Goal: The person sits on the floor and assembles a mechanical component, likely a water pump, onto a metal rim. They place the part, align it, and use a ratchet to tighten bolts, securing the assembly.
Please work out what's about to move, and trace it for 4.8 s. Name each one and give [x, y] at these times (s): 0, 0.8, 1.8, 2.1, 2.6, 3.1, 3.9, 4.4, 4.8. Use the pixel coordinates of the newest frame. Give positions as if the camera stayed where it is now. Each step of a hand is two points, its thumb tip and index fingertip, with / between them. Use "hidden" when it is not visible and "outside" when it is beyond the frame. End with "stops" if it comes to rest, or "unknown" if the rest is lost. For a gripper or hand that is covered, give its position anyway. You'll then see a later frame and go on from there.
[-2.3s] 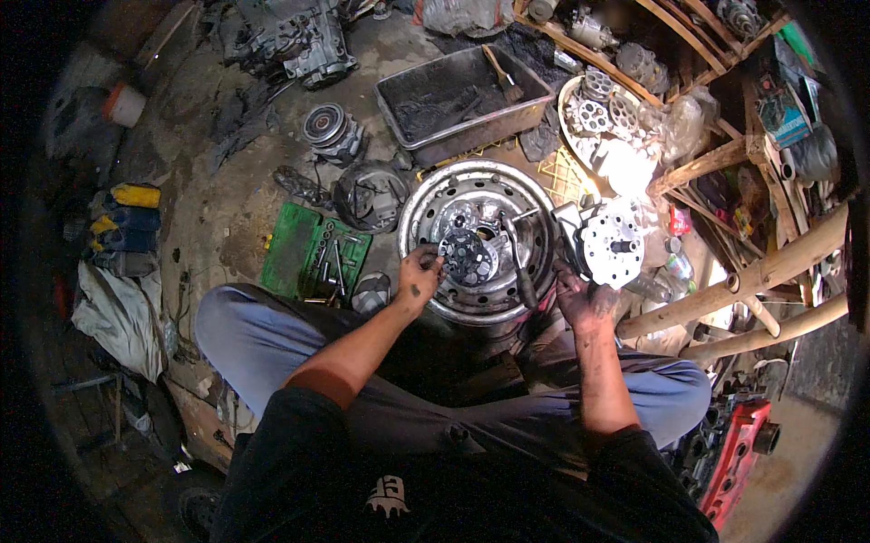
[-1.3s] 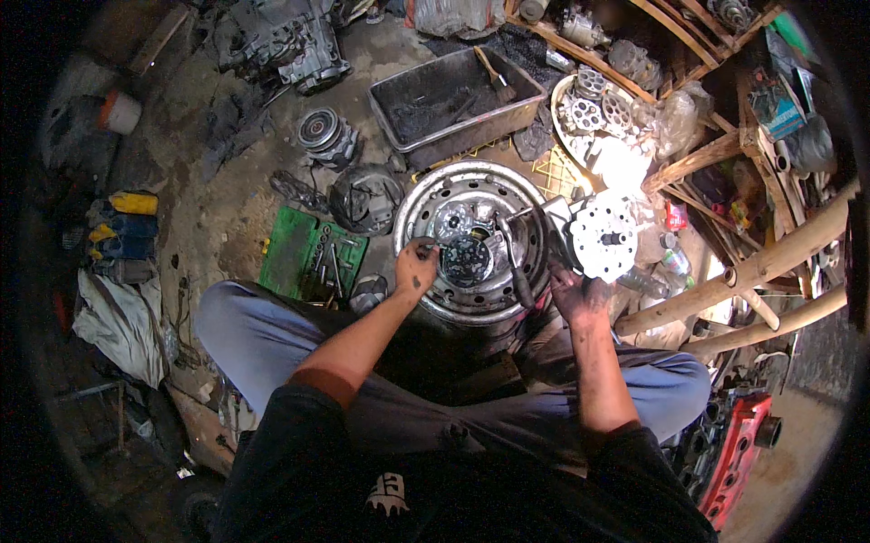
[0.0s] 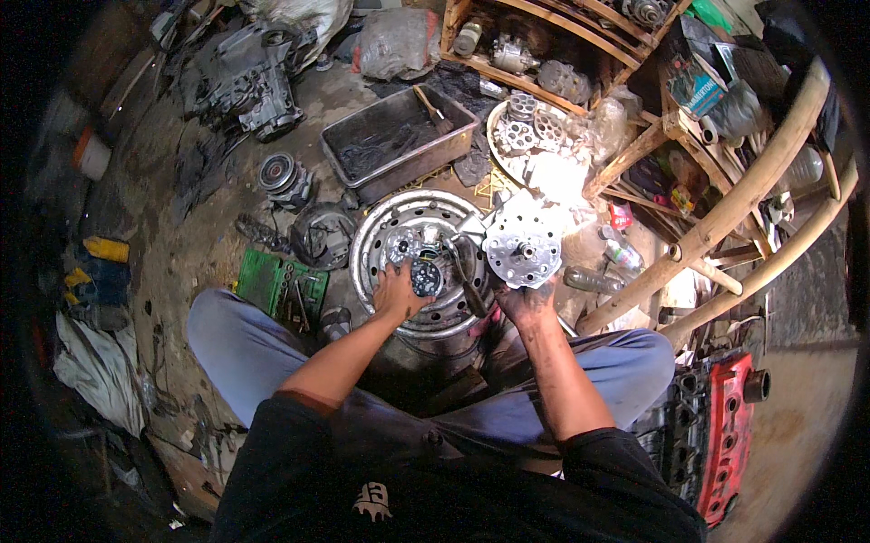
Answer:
silver metal compressor body: [522, 243] [502, 233] [475, 218] [478, 219] [476, 222] [469, 222] [509, 224] [525, 249] [513, 249]
black perforated round plate: [423, 277] [406, 203] [455, 250] [458, 251] [460, 248] [455, 247] [382, 218] [410, 284] [421, 279]
left hand: [432, 302]/[406, 260] [430, 251]/[378, 167] [470, 300]/[415, 196] [478, 299]/[421, 196] [479, 289]/[431, 193] [487, 279]/[422, 208] [420, 240]/[355, 192] [424, 304]/[392, 266] [424, 301]/[402, 256]
right hand: [543, 238]/[520, 230] [540, 219]/[502, 198] [515, 213]/[463, 195] [513, 214]/[463, 198] [510, 216]/[463, 201] [502, 216]/[461, 204] [544, 218]/[508, 202] [545, 253]/[523, 247] [539, 250]/[511, 245]

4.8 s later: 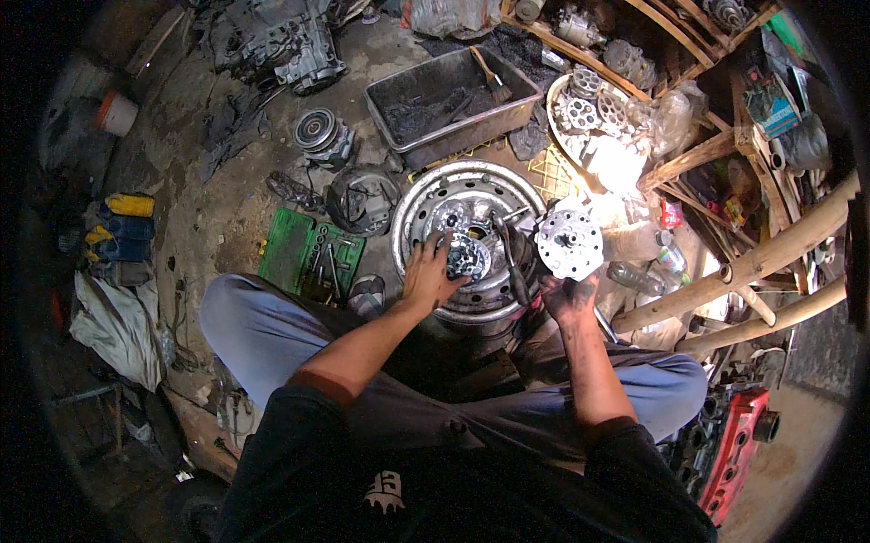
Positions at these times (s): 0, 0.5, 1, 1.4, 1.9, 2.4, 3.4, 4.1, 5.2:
silver metal compressor body: [568, 240] [558, 245] [566, 244] [566, 238] [567, 230] [548, 212] [433, 206] [435, 203] [465, 244]
left hand: [465, 281]/[447, 231] [462, 291]/[474, 271] [464, 286]/[472, 267] [469, 265]/[471, 248] [455, 270]/[458, 258] [408, 213]/[412, 205] [363, 185]/[406, 161] [363, 182]/[411, 164] [395, 202]/[446, 160]
right hand: [595, 246]/[566, 236] [595, 242]/[562, 232] [600, 248]/[569, 238] [598, 240]/[569, 229] [606, 231]/[574, 211] [599, 206]/[553, 180] [490, 178]/[509, 205] [434, 257]/[470, 162] [467, 316]/[541, 222]

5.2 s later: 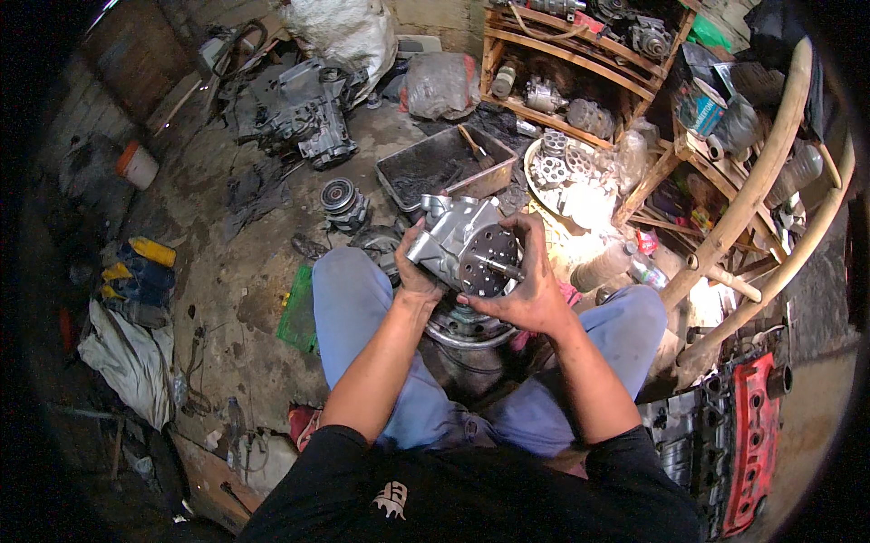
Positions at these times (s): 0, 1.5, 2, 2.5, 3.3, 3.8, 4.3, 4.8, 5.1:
silver metal compressor body: [462, 246] [454, 261] [467, 255] [466, 247] [470, 263] [472, 264] [496, 262] [506, 266] [505, 278]
left hand: [414, 222]/[446, 197] [431, 234]/[444, 226] [455, 239]/[453, 228] [458, 251]/[434, 208] [479, 282]/[413, 212] [376, 223]/[418, 189] [404, 235]/[420, 186] [476, 269]/[478, 217] [466, 290]/[483, 237]
right hand: [468, 296]/[508, 218] [478, 306]/[492, 239] [481, 275]/[491, 228] [483, 290]/[500, 204] [483, 307]/[514, 211] [501, 261]/[495, 242] [534, 242]/[498, 232] [524, 270]/[538, 216] [519, 290]/[544, 239]

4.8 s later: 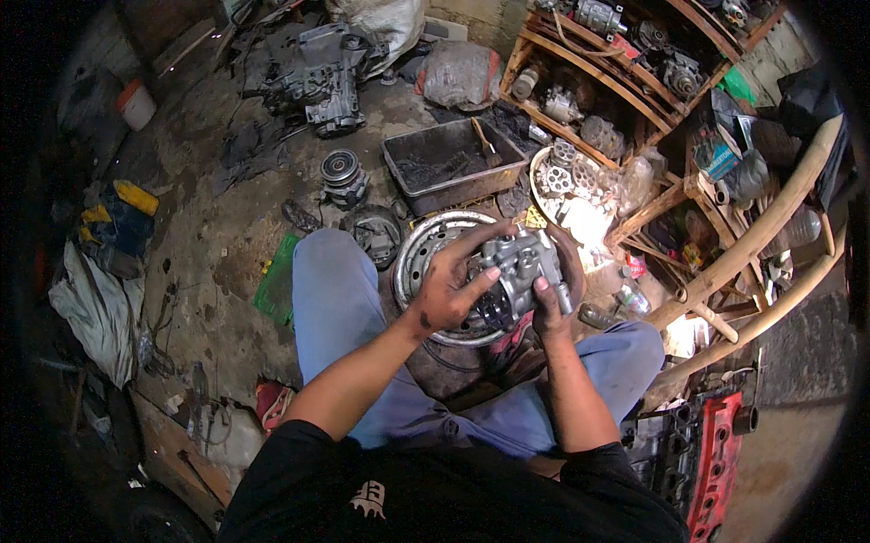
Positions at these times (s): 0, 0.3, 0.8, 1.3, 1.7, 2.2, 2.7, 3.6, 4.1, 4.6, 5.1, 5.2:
silver metal compressor body: [522, 273] [521, 285] [521, 293] [520, 274] [516, 270] [528, 281] [530, 286] [526, 305] [521, 296] [499, 263] [455, 278] [449, 275]
left hand: [496, 271]/[502, 218] [483, 292]/[505, 240] [479, 298]/[497, 235] [462, 242]/[491, 207] [472, 239]/[493, 209] [468, 246]/[495, 206] [452, 237]/[495, 211] [445, 248]/[502, 233] [502, 288]/[520, 261] [475, 217]/[492, 229] [441, 254]/[450, 264] [429, 253]/[442, 262]
right hand: [540, 280]/[557, 228] [531, 299]/[563, 252] [527, 310]/[567, 269] [566, 256]/[547, 237] [551, 254]/[523, 238] [573, 271]/[559, 251] [570, 294]/[564, 249] [550, 331]/[560, 282] [560, 286]/[552, 254] [539, 252]/[524, 243] [495, 258]/[470, 260] [497, 255]/[471, 260]

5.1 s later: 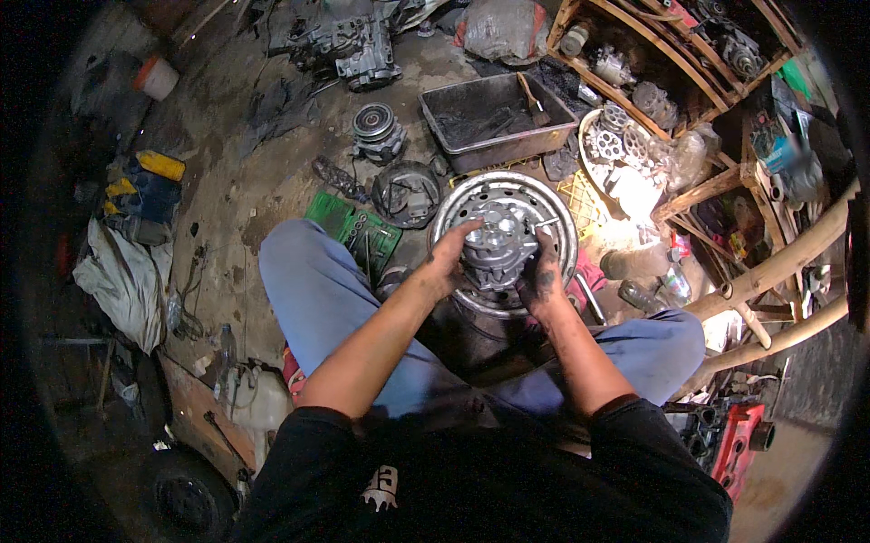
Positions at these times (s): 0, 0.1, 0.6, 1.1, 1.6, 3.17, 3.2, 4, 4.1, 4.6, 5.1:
silver metal compressor body: [496, 247] [489, 243] [460, 233] [440, 224] [430, 221] [436, 221] [437, 220] [441, 221] [443, 220] [450, 219] [493, 277]
black perforated round plate: hidden hidden [510, 252] [503, 252] [506, 250] [507, 253] [508, 253] [514, 247] [533, 238] stops
left hand: [482, 220]/[491, 231] [470, 220]/[482, 228] [443, 220]/[455, 216] [418, 212]/[434, 209] [409, 210]/[427, 205] [416, 208]/[433, 204] [416, 208]/[433, 204] [420, 209]/[435, 205] [421, 210]/[436, 204] [428, 210]/[441, 207] [481, 265]/[478, 257]
right hand: [541, 228]/[513, 227] [542, 225]/[514, 227] [532, 254]/[536, 251] [510, 259]/[530, 255] [512, 255]/[512, 260] [519, 257]/[532, 250] [518, 257]/[531, 251] [532, 248]/[534, 255] [547, 242]/[547, 248] [558, 246]/[558, 248] [528, 271]/[524, 276]

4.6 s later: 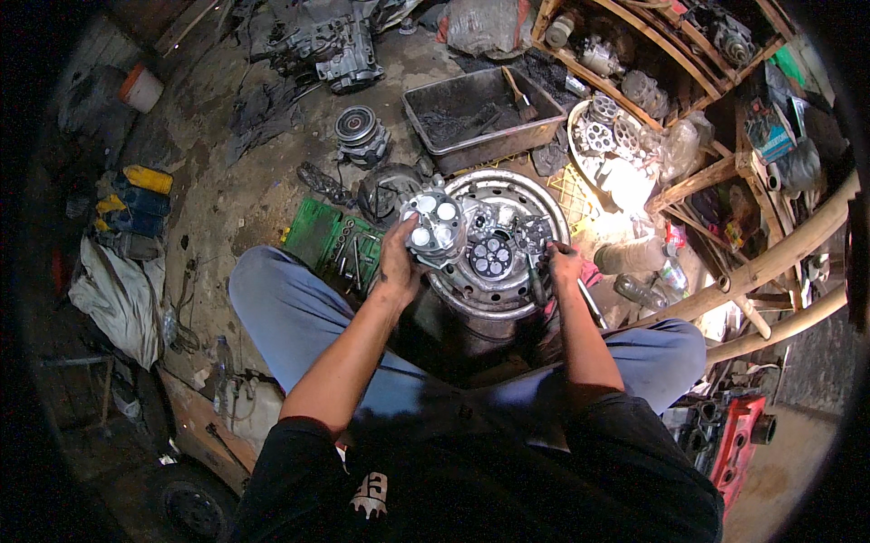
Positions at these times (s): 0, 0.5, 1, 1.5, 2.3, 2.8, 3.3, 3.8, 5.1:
silver metal compressor body: [434, 225] [483, 281] [501, 305] [501, 312] [514, 302] stops
left hand: [411, 216]/[425, 211] [469, 269]/[466, 260] [494, 277]/[499, 281] [492, 268]/[492, 291] [508, 274]/[495, 278] [519, 283]/[515, 271] [466, 287]/[460, 265] [395, 285]/[393, 283] [356, 304]/[344, 303]
right hand: [549, 242]/[550, 244] [518, 271]/[516, 276] [523, 297]/[515, 305] [517, 300]/[520, 300] [530, 299]/[537, 305] [555, 287]/[565, 281] [544, 269]/[563, 249] [413, 287]/[410, 264] [373, 296]/[372, 283]

